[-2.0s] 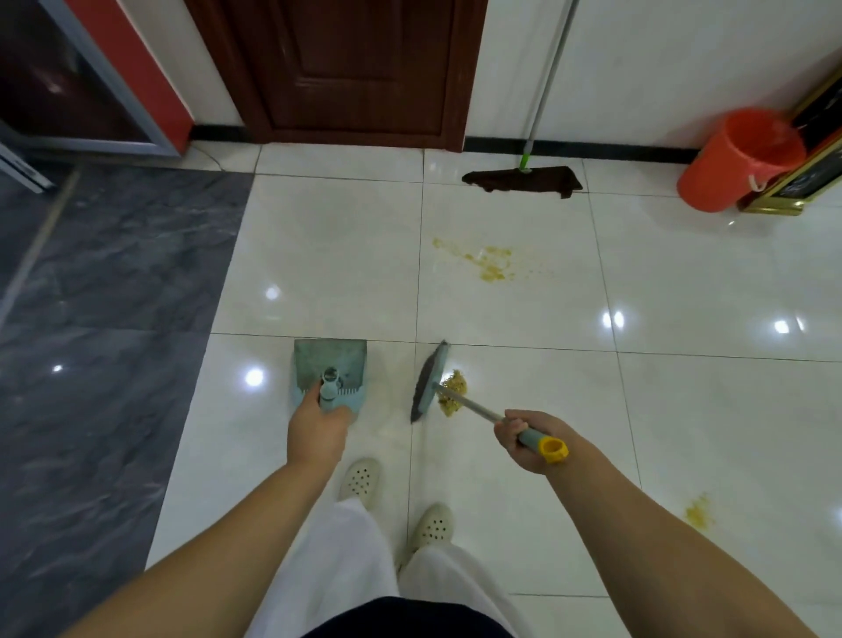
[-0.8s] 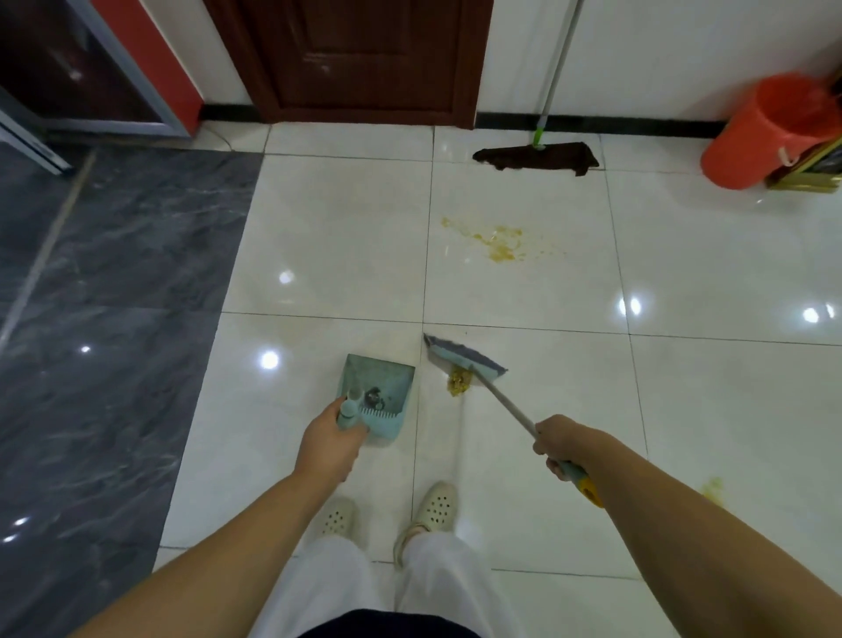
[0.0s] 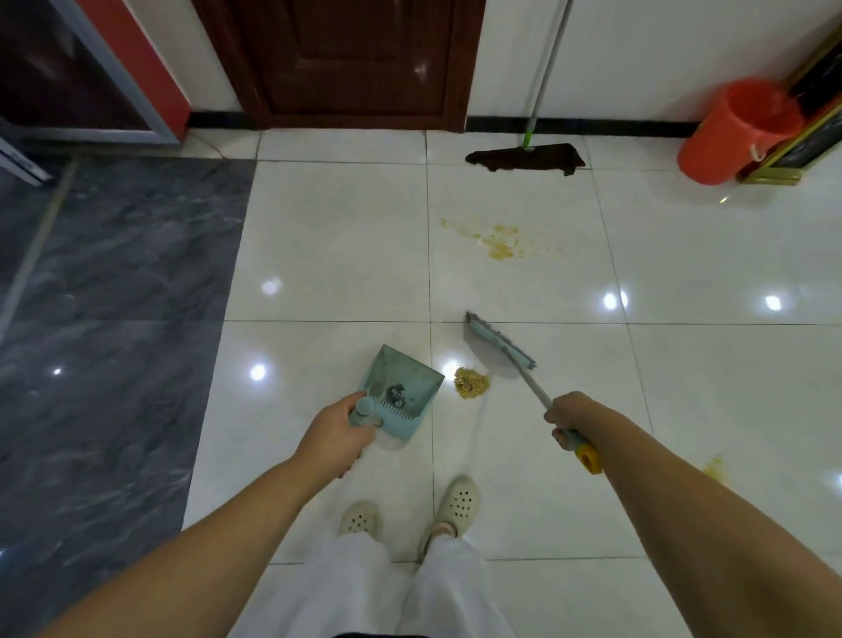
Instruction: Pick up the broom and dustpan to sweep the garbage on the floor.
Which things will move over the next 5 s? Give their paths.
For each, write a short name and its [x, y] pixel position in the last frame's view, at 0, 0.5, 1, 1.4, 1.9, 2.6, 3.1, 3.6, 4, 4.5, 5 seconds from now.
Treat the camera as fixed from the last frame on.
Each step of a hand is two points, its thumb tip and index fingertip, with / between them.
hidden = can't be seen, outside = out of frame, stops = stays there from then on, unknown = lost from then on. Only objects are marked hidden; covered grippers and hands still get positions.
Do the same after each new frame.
teal long-handled dustpan: [397, 392] [409, 422] [429, 435] [434, 438] [428, 436] [397, 456] [387, 461] [370, 467] [348, 471] [330, 474] [305, 486]
teal broom with yellow handle tip: [533, 384] [527, 430] [544, 442] [505, 470] [516, 458] [519, 479] [474, 491] [478, 484] [439, 498] [452, 479] [406, 512]
pile of yellow garbage scraps: [471, 383] [471, 383] [471, 383] [455, 391] [435, 401] [421, 412] [416, 416] [411, 418] [400, 421] [385, 421] [373, 432]
left hand: [366, 428]/[386, 403] [363, 451]/[390, 423] [391, 452]/[414, 424] [412, 421]/[422, 415] [390, 438]/[411, 417] [358, 451]/[381, 437] [375, 437]/[367, 431] [356, 439]/[350, 434] [334, 440]/[328, 437] [303, 448]/[303, 441] [278, 450]/[279, 446]
right hand: [550, 423]/[555, 425] [555, 479]/[558, 479] [563, 486]/[567, 490] [524, 510]/[525, 511] [541, 504]/[538, 500] [549, 531]/[549, 527] [490, 537]/[490, 538] [504, 528]/[503, 531] [466, 532]/[469, 540] [476, 519]/[477, 523] [438, 549]/[441, 556]

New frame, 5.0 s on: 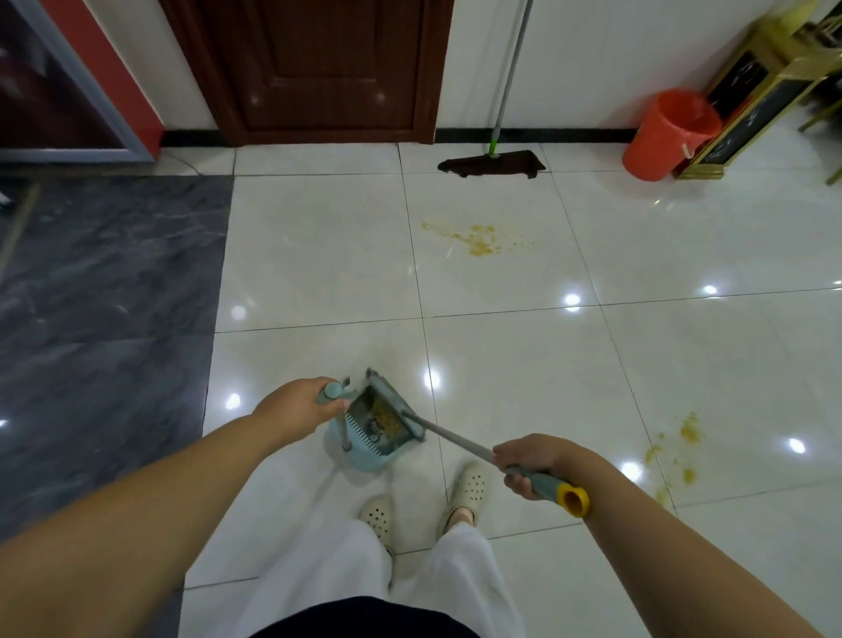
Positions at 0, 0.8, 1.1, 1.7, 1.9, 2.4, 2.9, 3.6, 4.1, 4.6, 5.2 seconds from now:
teal long-handled dustpan: [374, 428] [358, 457] [374, 484] [321, 538] [302, 542] [275, 559] [271, 577] [260, 585] [221, 610] [193, 625] [160, 627]
teal broom with yellow handle tip: [464, 443] [446, 461] [473, 481] [467, 437] [428, 446] [420, 496] [434, 525] [375, 594] [361, 553] [314, 602] [341, 559]
pile of yellow garbage scraps: [387, 418] [367, 440] [380, 464] [326, 517] [307, 521] [280, 542] [279, 558] [267, 569] [225, 595] [198, 610] [163, 612]
left hand: [347, 396]/[344, 396] [321, 440]/[318, 443] [320, 479]/[316, 479] [253, 554]/[252, 561] [234, 566]/[231, 581] [214, 578]/[219, 568] [223, 570]/[229, 556] [236, 554]/[236, 545] [187, 593]/[193, 582] [153, 619]/[158, 611] [112, 634]/[126, 616]
right hand: [499, 469]/[502, 476] [472, 481]/[477, 487] [511, 506]/[510, 512] [485, 453]/[494, 459] [443, 464]/[446, 464] [456, 532]/[463, 533] [473, 572]/[471, 570] [413, 627]/[411, 632] [387, 593]/[394, 595] outside [359, 585]/[361, 594]

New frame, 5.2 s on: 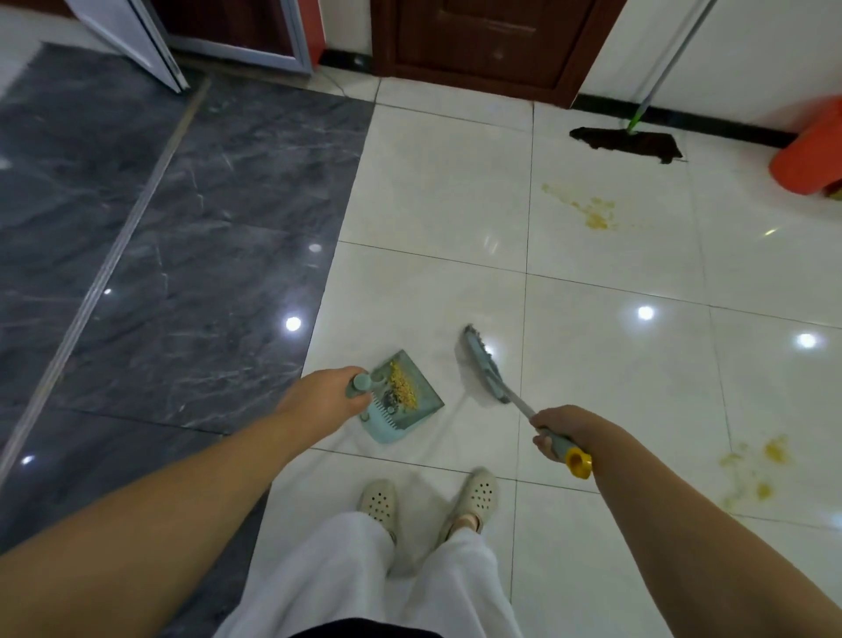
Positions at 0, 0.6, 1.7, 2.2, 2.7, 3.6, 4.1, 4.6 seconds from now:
teal long-handled dustpan: [396, 397] [374, 407] [513, 332] [727, 249] [837, 146] outside outside outside
teal broom with yellow handle tip: [520, 404] [471, 425] [614, 351] [833, 267] outside outside outside outside
pile of yellow garbage scraps: [403, 387] [386, 395] [517, 322] [735, 240] outside outside outside outside
left hand: [368, 388]/[369, 384] [347, 384]/[344, 386] [502, 309]/[493, 304] [710, 218]/[693, 220] [827, 112]/[808, 117] outside outside outside
right hand: [532, 427]/[537, 433] [511, 455]/[516, 459] [648, 384]/[648, 393] outside outside outside outside outside

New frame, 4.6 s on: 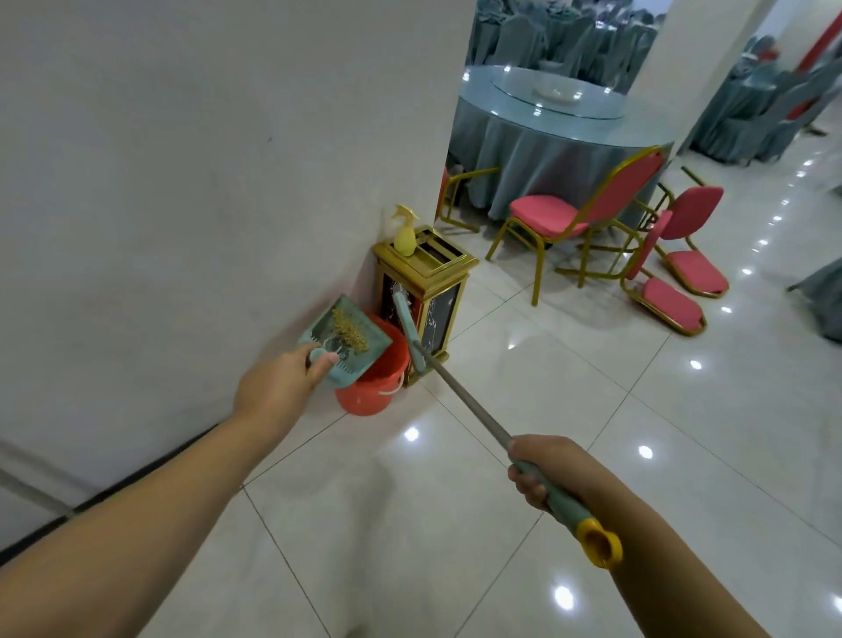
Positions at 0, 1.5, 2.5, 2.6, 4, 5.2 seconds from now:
teal long-handled dustpan: [345, 342] [453, 307] [402, 310] [400, 306] [394, 345] [460, 430]
teal broom with yellow handle tip: [478, 409] [556, 313] [525, 315] [522, 315] [479, 350] [475, 352]
pile of yellow garbage scraps: [349, 330] [466, 317] hidden hidden hidden hidden
left hand: [331, 347]/[318, 352] [469, 359]/[450, 363] [399, 418]/[375, 409] [396, 416]/[372, 410] [376, 341]/[367, 382] [419, 396]/[445, 427]
right hand: [508, 453]/[503, 462] [580, 333]/[586, 339] [557, 335]/[562, 346] [555, 334]/[558, 344] [508, 372]/[511, 377] [503, 366]/[479, 362]

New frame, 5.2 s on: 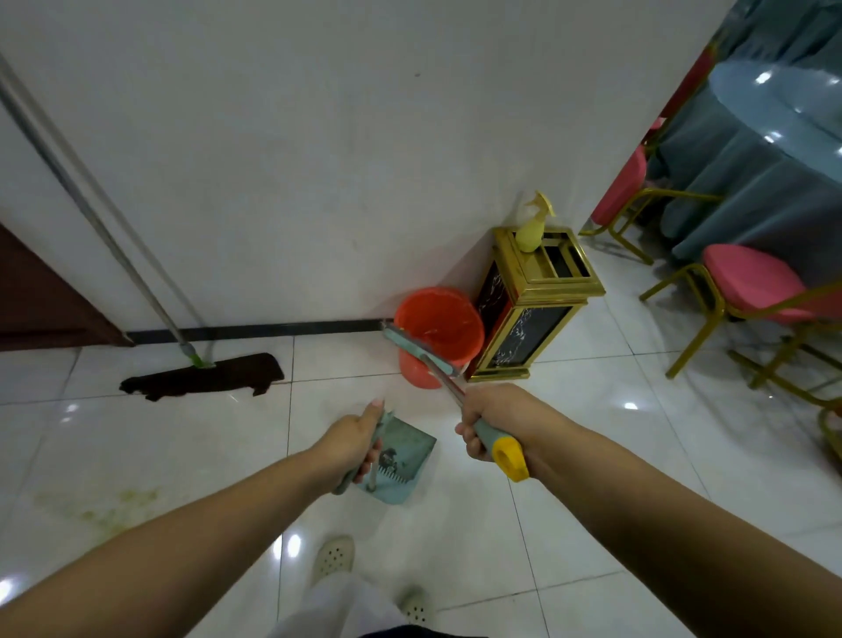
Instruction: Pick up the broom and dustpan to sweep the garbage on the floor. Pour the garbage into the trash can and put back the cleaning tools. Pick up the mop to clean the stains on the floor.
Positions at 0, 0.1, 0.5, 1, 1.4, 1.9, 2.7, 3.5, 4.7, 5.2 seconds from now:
teal long-handled dustpan: [396, 459] [404, 460] [404, 457] [393, 444] [391, 433] [388, 429] [423, 393] [544, 345] [476, 433] [476, 433]
teal broom with yellow handle tip: [451, 385] [455, 394] [455, 435] [437, 454] [435, 454] [439, 497] [484, 428] [593, 360] [598, 378] [598, 378]
left hand: [377, 397]/[382, 445] [397, 410]/[400, 454] [426, 442]/[425, 484] [424, 455]/[424, 496] [435, 450]/[430, 488] [431, 465]/[425, 488] [463, 406]/[469, 441] [600, 351]/[605, 349] [490, 298]/[499, 290] [224, 243]/[234, 231]
right hand: [469, 422]/[454, 400] [469, 429]/[453, 414] [476, 459]/[471, 446] [458, 448]/[449, 439] [445, 423]/[434, 427] [449, 435]/[434, 415] [486, 381]/[491, 379] [627, 315]/[623, 312] [531, 309]/[526, 301] [258, 227]/[244, 219]

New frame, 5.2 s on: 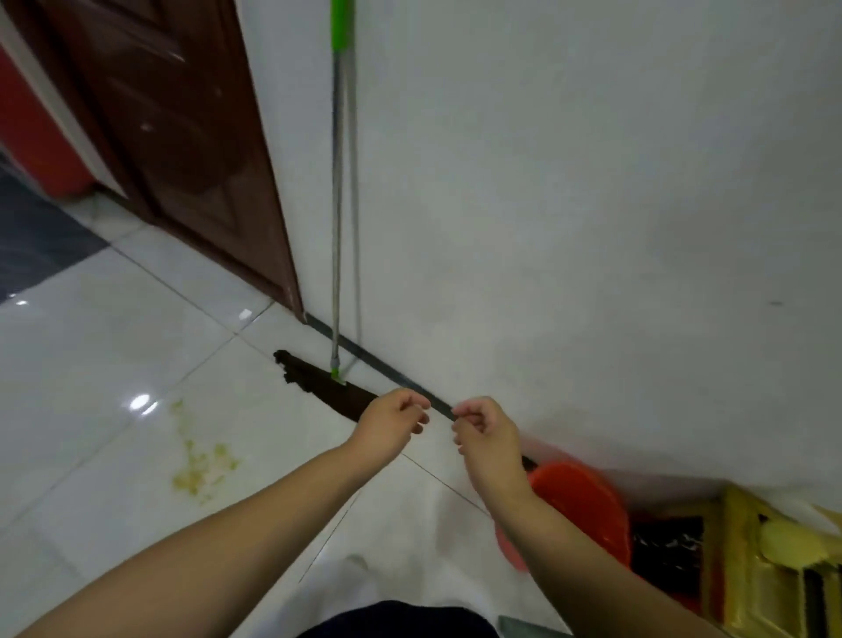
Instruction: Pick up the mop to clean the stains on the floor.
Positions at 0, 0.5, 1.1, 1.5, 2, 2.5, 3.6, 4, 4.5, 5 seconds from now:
brown flat mop with green grip: [337, 184] [337, 184] [333, 126] [342, 138] [306, 147] [282, 275] outside outside outside outside
left hand: [415, 411]/[433, 410] [275, 285]/[292, 279] [260, 254]/[273, 249] [247, 271]/[259, 267] [119, 364]/[139, 352] [17, 546]/[45, 522] outside outside outside outside
right hand: [460, 425]/[452, 416] [346, 239]/[332, 242] [336, 156]/[323, 155] [343, 159]/[340, 166] [309, 159]/[314, 166] [283, 283]/[288, 271] outside outside outside outside

